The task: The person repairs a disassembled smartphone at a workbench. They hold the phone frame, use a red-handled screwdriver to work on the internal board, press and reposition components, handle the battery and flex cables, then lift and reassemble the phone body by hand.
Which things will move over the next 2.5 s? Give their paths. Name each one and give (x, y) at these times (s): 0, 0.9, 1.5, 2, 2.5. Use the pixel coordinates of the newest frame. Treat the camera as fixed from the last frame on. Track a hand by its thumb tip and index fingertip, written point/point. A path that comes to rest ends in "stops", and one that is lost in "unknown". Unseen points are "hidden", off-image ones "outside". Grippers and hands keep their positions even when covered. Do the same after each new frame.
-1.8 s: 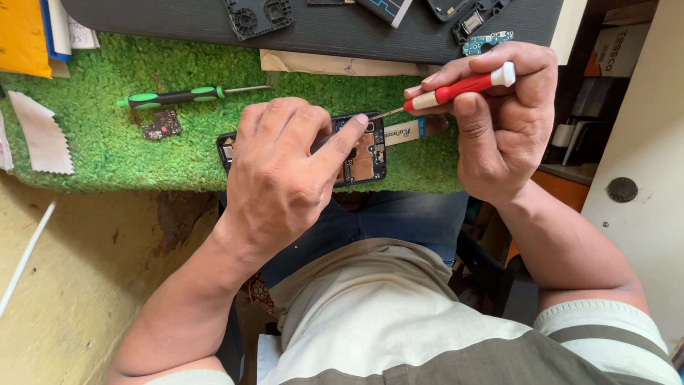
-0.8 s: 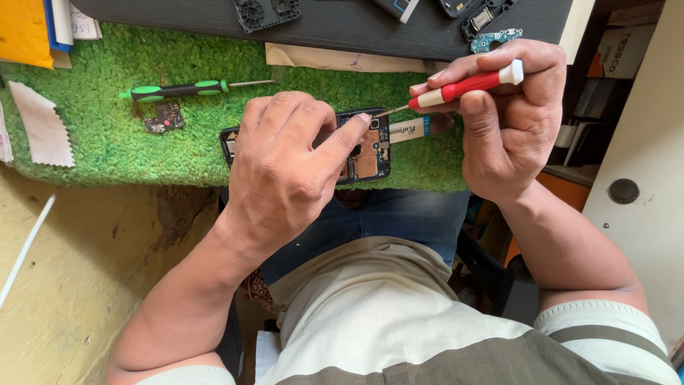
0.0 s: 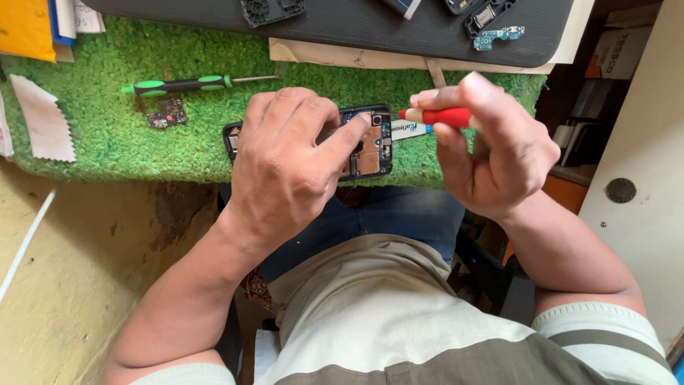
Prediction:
red and white screwdriver: (436, 117) (404, 147) (392, 133) (402, 135) (390, 131)
opened black smartphone frame: (309, 145) (305, 173) (305, 169) stops
left hand: (349, 142)/(364, 116) (346, 166)/(361, 142) (349, 161)/(364, 141) stops
right hand: (440, 118)/(471, 72) (384, 146)/(403, 112) (370, 149)/(387, 108) (385, 140)/(402, 105) (375, 145)/(378, 110)

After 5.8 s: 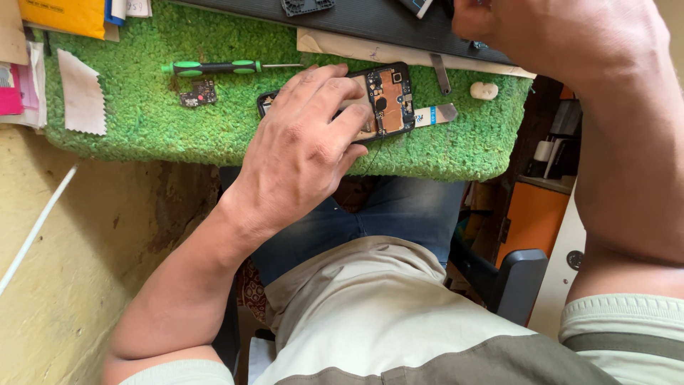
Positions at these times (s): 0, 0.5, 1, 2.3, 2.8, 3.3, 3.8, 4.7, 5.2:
red and white screwdriver: hidden hidden hidden (461, 127) (444, 131) (428, 125) (419, 121) stops
left hand: (357, 152)/(367, 107) (358, 153)/(369, 108) (359, 153)/(367, 111) (361, 151)/(372, 121) (350, 145)/(369, 128) (350, 146)/(367, 130) stops

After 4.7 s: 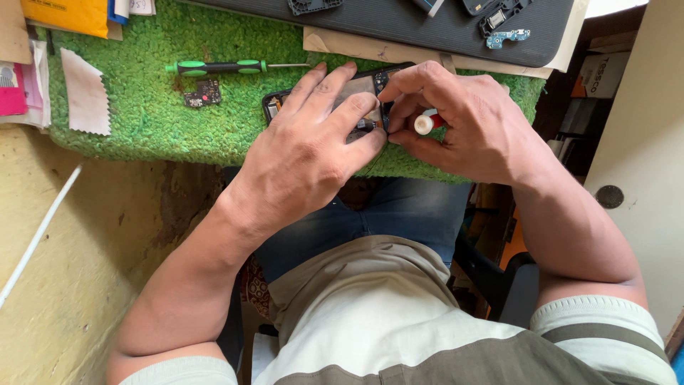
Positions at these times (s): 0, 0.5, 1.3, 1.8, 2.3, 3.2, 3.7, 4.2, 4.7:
red and white screwdriver: (432, 122) (432, 123) (496, 92) (483, 103) (480, 105) (474, 117) (500, 109) stops
left hand: (360, 149)/(373, 132) (359, 149)/(372, 134) (360, 150)/(375, 132) (361, 147)/(380, 127) (360, 142)/(376, 122) (371, 154)/(402, 124) (364, 146)/(396, 115) stops
right hand: (397, 136)/(390, 93) (395, 138)/(387, 98) (438, 94)/(465, 59) (440, 114)/(445, 71) (436, 117)/(440, 77) (433, 131)/(436, 93) (453, 120)/(463, 80) (451, 115)/(464, 75) (449, 113)/(460, 74)

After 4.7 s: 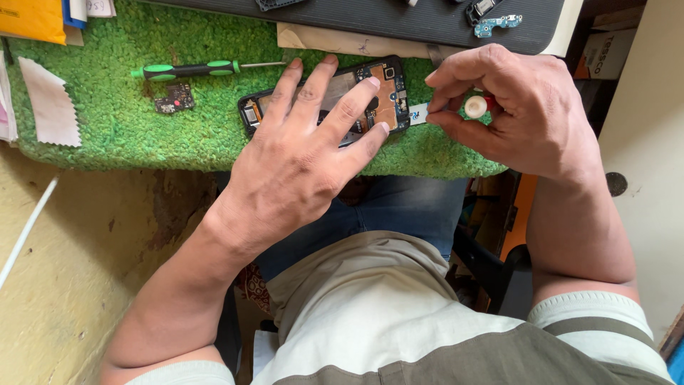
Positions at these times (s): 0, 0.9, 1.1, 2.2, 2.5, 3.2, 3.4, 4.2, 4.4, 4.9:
red and white screwdriver: (482, 106) (467, 117) (461, 117) (428, 131) (427, 130) (420, 132) (421, 129) (469, 72) (491, 85) (467, 105)
left hand: (346, 151)/(380, 120) (345, 148)/(368, 118) (346, 145)/(369, 118) (342, 153)/(356, 134) stops
right hand: (431, 114)/(440, 75) (422, 128)/(426, 91) (417, 130)/(419, 93) (385, 137)/(386, 109) (385, 139)/(385, 111) (380, 141)/(380, 106) (378, 140)/(379, 100) (436, 88)/(449, 22) (489, 89)/(498, 24) (468, 116)/(515, 66)

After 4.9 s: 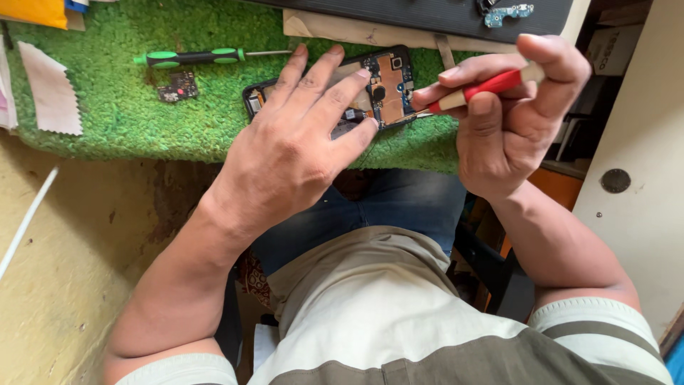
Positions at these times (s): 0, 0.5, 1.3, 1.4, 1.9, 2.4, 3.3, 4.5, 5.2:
red and white screwdriver: (477, 91) (464, 89) (461, 93) (461, 91) (458, 89) (458, 90) (456, 96) (455, 84) (452, 84)
right hand: (478, 103)/(527, 51) (464, 98)/(505, 55) (462, 98)/(505, 48) (462, 97)/(505, 50) (457, 95)/(501, 49) (461, 97)/(504, 50) (458, 104)/(499, 50) (456, 88)/(498, 41) (453, 89)/(492, 39)

